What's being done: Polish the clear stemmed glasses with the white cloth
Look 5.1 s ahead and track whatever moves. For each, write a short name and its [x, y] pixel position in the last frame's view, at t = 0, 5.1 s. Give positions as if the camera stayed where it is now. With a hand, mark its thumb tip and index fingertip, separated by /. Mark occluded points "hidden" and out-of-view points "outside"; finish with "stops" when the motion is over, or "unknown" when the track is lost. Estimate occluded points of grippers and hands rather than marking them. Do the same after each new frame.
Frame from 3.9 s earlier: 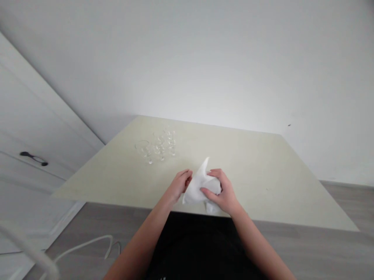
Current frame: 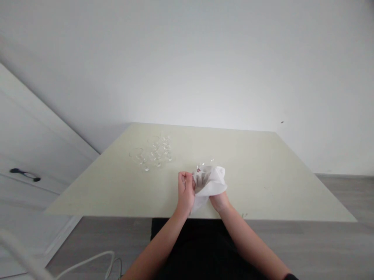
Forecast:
white cloth: [212, 185] [210, 162]
clear stemmed glass: [202, 175] [226, 145]
left hand: [190, 172]/[190, 179] [203, 182]/[212, 169]
right hand: [209, 173]/[202, 170] [216, 155]/[203, 159]

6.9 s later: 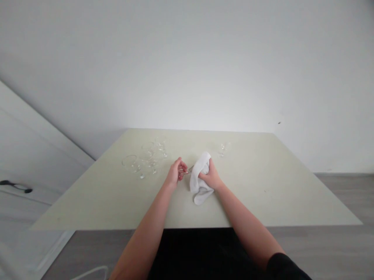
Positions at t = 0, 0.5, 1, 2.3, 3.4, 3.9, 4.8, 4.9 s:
white cloth: [200, 177] [201, 179] [204, 184] [201, 176] [201, 177] [202, 178] [204, 186] [204, 187]
left hand: [183, 159]/[186, 168] [188, 167]/[186, 175] [188, 165]/[188, 172] [186, 161]/[188, 168] stops
right hand: [197, 173]/[203, 162] [200, 165]/[199, 164] [201, 164]/[199, 166] [198, 170]/[202, 163] [198, 171]/[201, 165] [202, 169]/[199, 165] [196, 176]/[199, 177] [197, 175]/[201, 178]

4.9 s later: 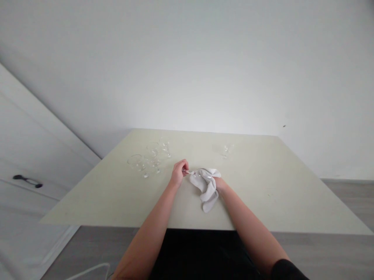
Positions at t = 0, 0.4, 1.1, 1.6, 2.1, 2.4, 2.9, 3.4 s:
white cloth: [207, 188] [207, 188] [204, 175] [203, 175] [201, 192] [199, 193] [198, 194] hidden
clear stemmed glass: [201, 174] [201, 174] [202, 164] [199, 164] [195, 170] [194, 170] [196, 168] [197, 166]
left hand: [187, 162]/[186, 171] [187, 163]/[187, 171] [193, 162]/[192, 167] [197, 166]/[194, 165] [197, 172]/[200, 165] [194, 171]/[200, 163] [195, 172]/[202, 163] [199, 169]/[199, 164]
right hand: [200, 176]/[203, 179] [200, 178]/[204, 181] [205, 168]/[204, 165] [196, 175]/[195, 170] [196, 187]/[199, 196] [192, 188]/[195, 196] [189, 187]/[192, 194] unknown

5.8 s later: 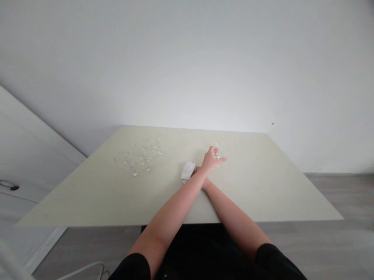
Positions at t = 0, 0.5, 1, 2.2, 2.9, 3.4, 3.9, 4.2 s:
white cloth: hidden [188, 170] [190, 170] [205, 163] [198, 172] [193, 178] [196, 185] [191, 179]
clear stemmed glass: [156, 145] [156, 145] [156, 145] [192, 161] [202, 163] [188, 170] [189, 174] [188, 168]
left hand: [226, 160]/[219, 150] [228, 157]/[219, 148] [223, 154]/[212, 146] [196, 166]/[194, 167] [207, 176]/[202, 179] [185, 175]/[184, 174] [179, 168]/[177, 174] [177, 161]/[175, 171]

